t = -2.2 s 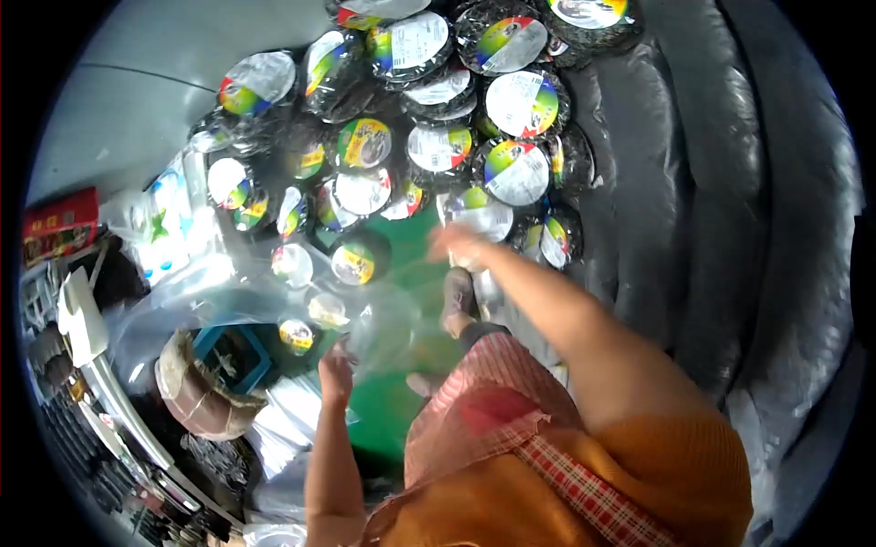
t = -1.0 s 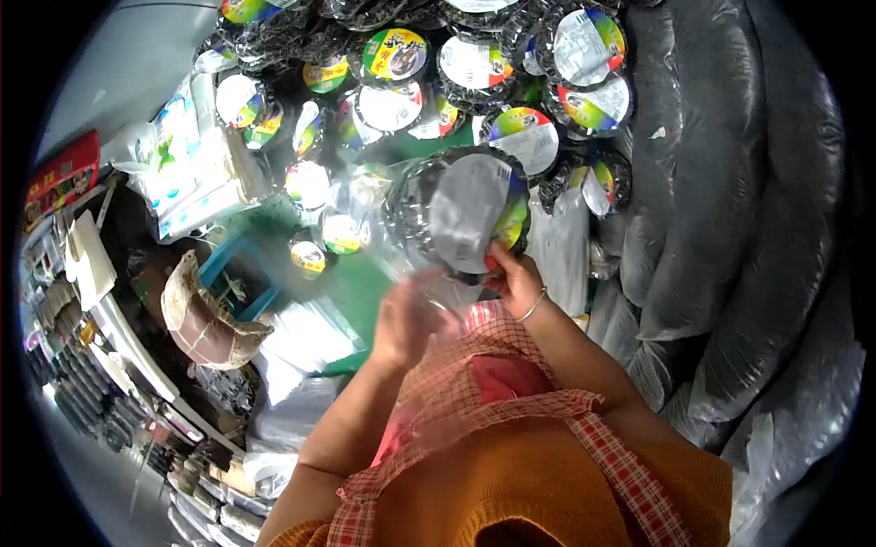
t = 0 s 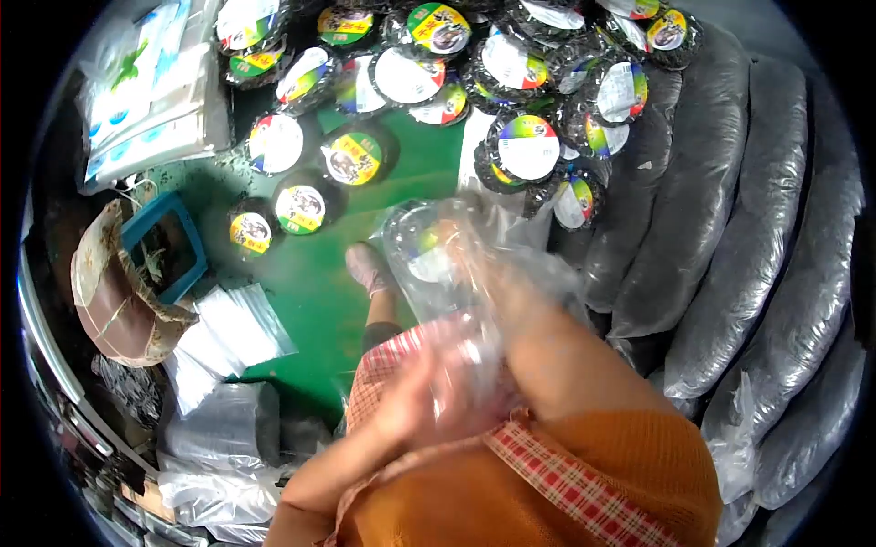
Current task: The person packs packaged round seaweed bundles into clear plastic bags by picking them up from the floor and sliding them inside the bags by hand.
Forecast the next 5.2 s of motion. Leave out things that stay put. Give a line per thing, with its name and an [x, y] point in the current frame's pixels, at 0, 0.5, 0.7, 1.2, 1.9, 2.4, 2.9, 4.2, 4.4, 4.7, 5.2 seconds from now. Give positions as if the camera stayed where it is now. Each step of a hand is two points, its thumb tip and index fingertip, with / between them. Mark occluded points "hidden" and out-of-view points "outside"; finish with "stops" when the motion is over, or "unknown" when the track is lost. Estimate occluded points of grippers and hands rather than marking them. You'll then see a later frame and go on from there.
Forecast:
clear plastic bag: [458, 280] [507, 233] [520, 225] [514, 234] [424, 286] [465, 228] [463, 223] [399, 270] [407, 262] [428, 231] [435, 215]
white-label seaweed bundle: [427, 243] [506, 178] [519, 173] [521, 179] hidden hidden hidden hidden hidden hidden hidden
white-label seaweed bundle: [619, 90] [630, 78] [620, 126] [613, 142] [421, 281] [475, 215] [466, 208] hidden hidden hidden hidden
white-label seaweed bundle: [526, 146] [526, 146] [526, 146] [526, 146] [526, 146] [509, 144] [563, 93] [397, 296] [400, 294] [423, 261] [431, 236]
green and yellow label seaweed bundle: hidden hidden hidden hidden hidden hidden [509, 158] [509, 158] [503, 158] [503, 171] [519, 198]
left hand: [425, 347]/[469, 367] [436, 257]/[452, 266] [451, 237]/[465, 250] [453, 247]/[462, 258] [396, 338]/[417, 349] [419, 294]/[435, 298] [436, 300]/[449, 298] [444, 282]/[455, 286] [447, 287]/[453, 286] [462, 277]/[472, 279] [444, 283]/[456, 304]
right hand: [435, 242]/[438, 229] [625, 98]/[610, 104] [626, 154]/[621, 154] [635, 175]/[622, 171] [436, 248]/[435, 249] [529, 151]/[539, 152] [599, 85]/[592, 61] [430, 400]/[439, 391] [503, 163]/[498, 155] [510, 162]/[508, 135] [531, 189]/[528, 170]

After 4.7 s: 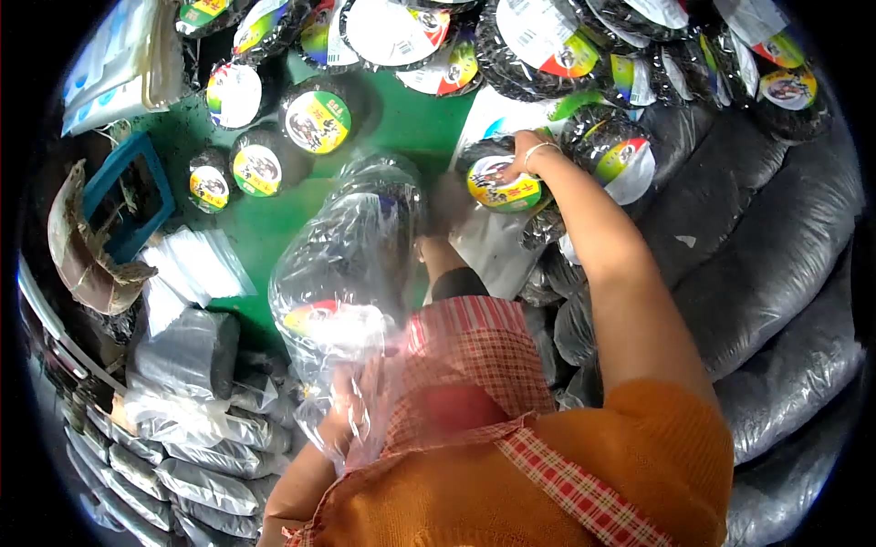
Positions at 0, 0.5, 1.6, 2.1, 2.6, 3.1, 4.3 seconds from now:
clear plastic bag: [349, 280] [350, 275] [267, 462] [239, 429] [246, 415] [243, 449] outside
green and yellow label seaweed bundle: [502, 178] [512, 217] [374, 456] [279, 428] [285, 413] [241, 420] outside
left hand: [371, 357]/[388, 353] [328, 388]/[348, 398] [275, 518]/[291, 509] [240, 508]/[259, 513] [241, 433]/[288, 430] [268, 491]/[293, 477] outside
right hand: [509, 177]/[522, 135] [528, 218]/[533, 189] [354, 494]/[329, 450] [300, 407]/[271, 368] [281, 454]/[289, 430] [268, 449]/[277, 445] outside

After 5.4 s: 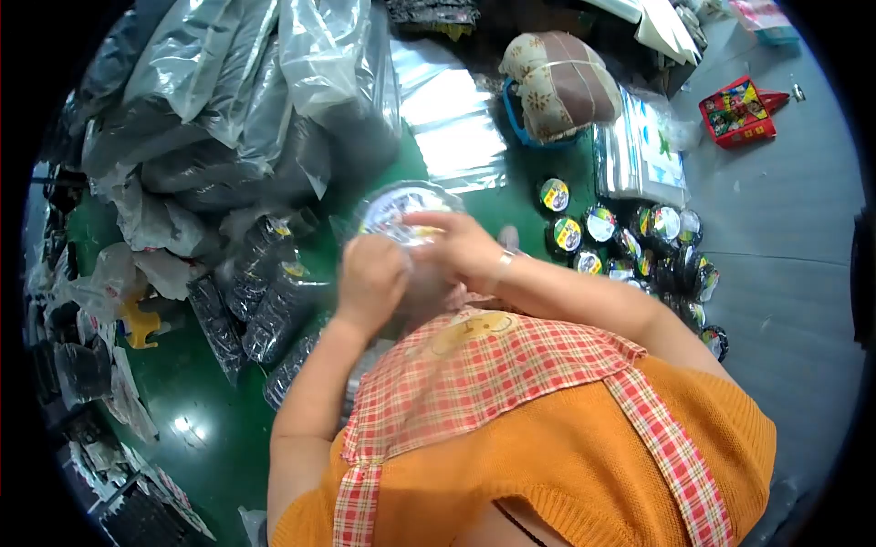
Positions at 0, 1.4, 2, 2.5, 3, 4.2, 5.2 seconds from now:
clear plastic bag: hidden [518, 129] [620, 222] [644, 293] [667, 300] [681, 300] [605, 319]
white-label seaweed bundle: [712, 346] [712, 346] [712, 346] [712, 346] [713, 343] [627, 319] [600, 318]
left hand: [404, 270]/[398, 263] [530, 151]/[524, 150] [629, 245]/[622, 241] [650, 255]/[648, 251] [671, 290]/[663, 290] [688, 294]/[679, 298] [620, 287]/[610, 294]
right hand: [412, 256]/[398, 222] [560, 148]/[561, 147] [614, 289]/[614, 294] [662, 329]/[655, 327] [724, 348]/[736, 349] [653, 339]/[650, 344] [613, 384]/[608, 375]

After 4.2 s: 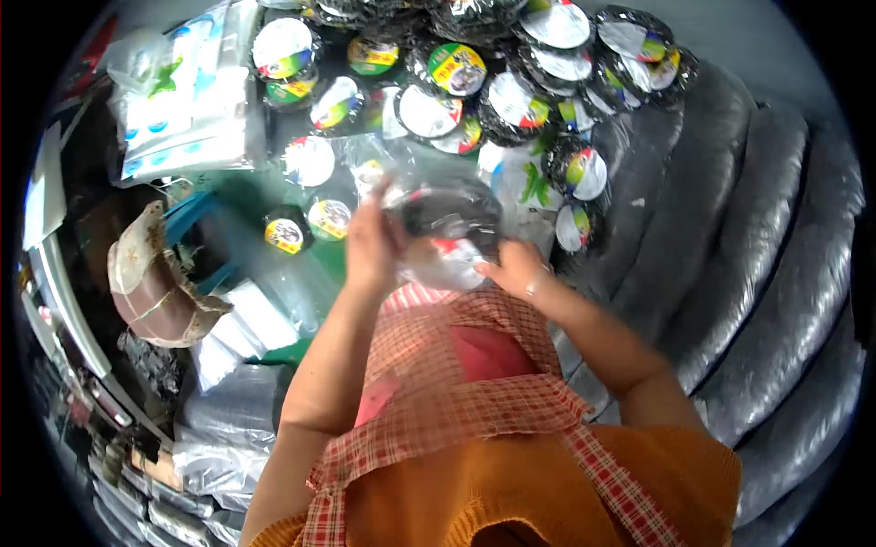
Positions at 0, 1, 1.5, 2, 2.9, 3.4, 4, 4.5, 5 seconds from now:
clear plastic bag: [404, 205] [443, 265] [474, 240] [470, 242] [420, 260] [458, 237] [408, 276] [379, 284] [402, 251]
white-label seaweed bundle: [449, 239] [450, 219] [478, 204] hidden hidden hidden hidden hidden hidden
white-label seaweed bundle: [578, 171] [578, 171] [579, 159] [482, 236] [410, 247] [452, 216] hidden hidden hidden
white-label seaweed bundle: [517, 103] [517, 103] [517, 103] [517, 103] [517, 103] [511, 103] [452, 267] [375, 309] [393, 254]
left hand: [382, 197]/[402, 187] [382, 284]/[398, 286] [407, 254]/[429, 253] [463, 280]/[474, 286] [392, 320]/[415, 314] [428, 321]/[447, 320] [369, 311]/[379, 290] [320, 306]/[332, 294] [388, 315]/[406, 304]
right hand: [492, 265]/[501, 261] [573, 192]/[554, 191] [574, 173]/[565, 172] [497, 267]/[489, 265] [533, 145]/[523, 156] [523, 119]/[520, 123] [487, 294]/[482, 285] [412, 309]/[412, 303] [430, 233]/[416, 224]

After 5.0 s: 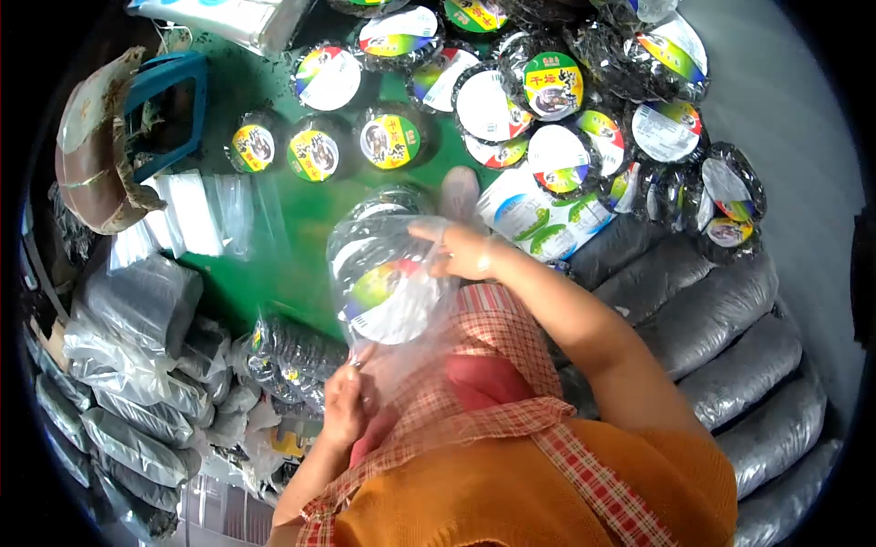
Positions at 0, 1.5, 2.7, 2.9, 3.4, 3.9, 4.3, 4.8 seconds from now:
clear plastic bag: [393, 280] [379, 287] [369, 325] [377, 316] [349, 341] [263, 391] [276, 429] [260, 486]
green and yellow label seaweed bundle: [550, 83] [328, 458] [315, 417] [329, 407] [306, 423] [273, 491] [294, 511] outside
left hand: [353, 369]/[373, 350] [254, 466]/[264, 433] [302, 434]/[305, 419] [341, 424]/[348, 404] [350, 468]/[349, 444] [297, 453]/[308, 457] [309, 512]/[314, 517] outside
right hand: [432, 267]/[418, 244] [352, 476]/[364, 451] [340, 397]/[315, 362] [363, 470]/[356, 451] [319, 422]/[333, 413] [303, 541]/[287, 537] [324, 540]/[306, 524] outside

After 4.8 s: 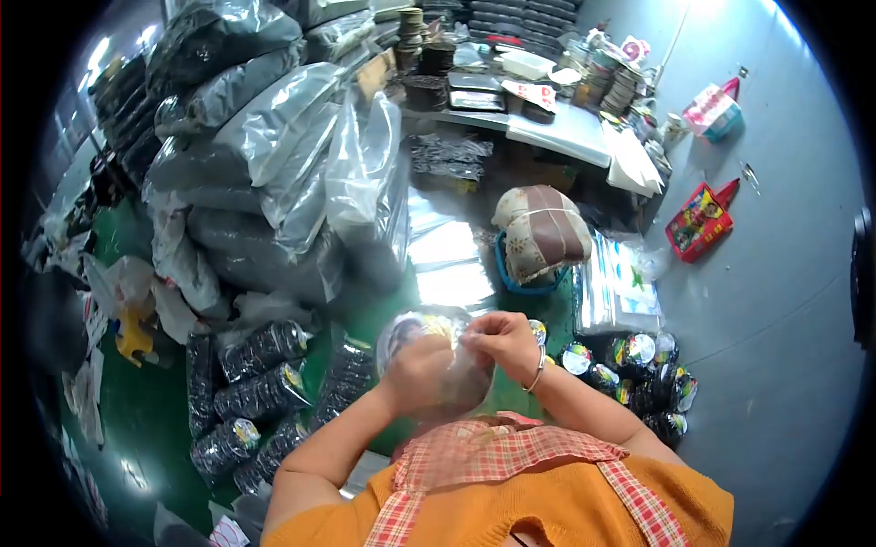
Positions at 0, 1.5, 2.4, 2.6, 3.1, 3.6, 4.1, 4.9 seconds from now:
clear plastic bag: [435, 358] [207, 381] hidden hidden hidden hidden hidden hidden
clear plastic bag: hidden [470, 318] [517, 294] [540, 318] [550, 379] [563, 389] [582, 389] [586, 377]
left hand: [449, 365]/[450, 364] [306, 518]/[305, 524] [521, 320]/[520, 318] [541, 338]/[541, 338] [549, 404]/[544, 406] [559, 413]/[553, 411] [581, 393]/[574, 395] [627, 336]/[612, 342]
right hand: [466, 338]/[468, 337] [506, 352]/[505, 347] [540, 308]/[541, 313] [586, 348]/[584, 351] [551, 403]/[550, 407] [555, 417]/[556, 419] [589, 417]/[585, 422] [623, 428]/[622, 428]

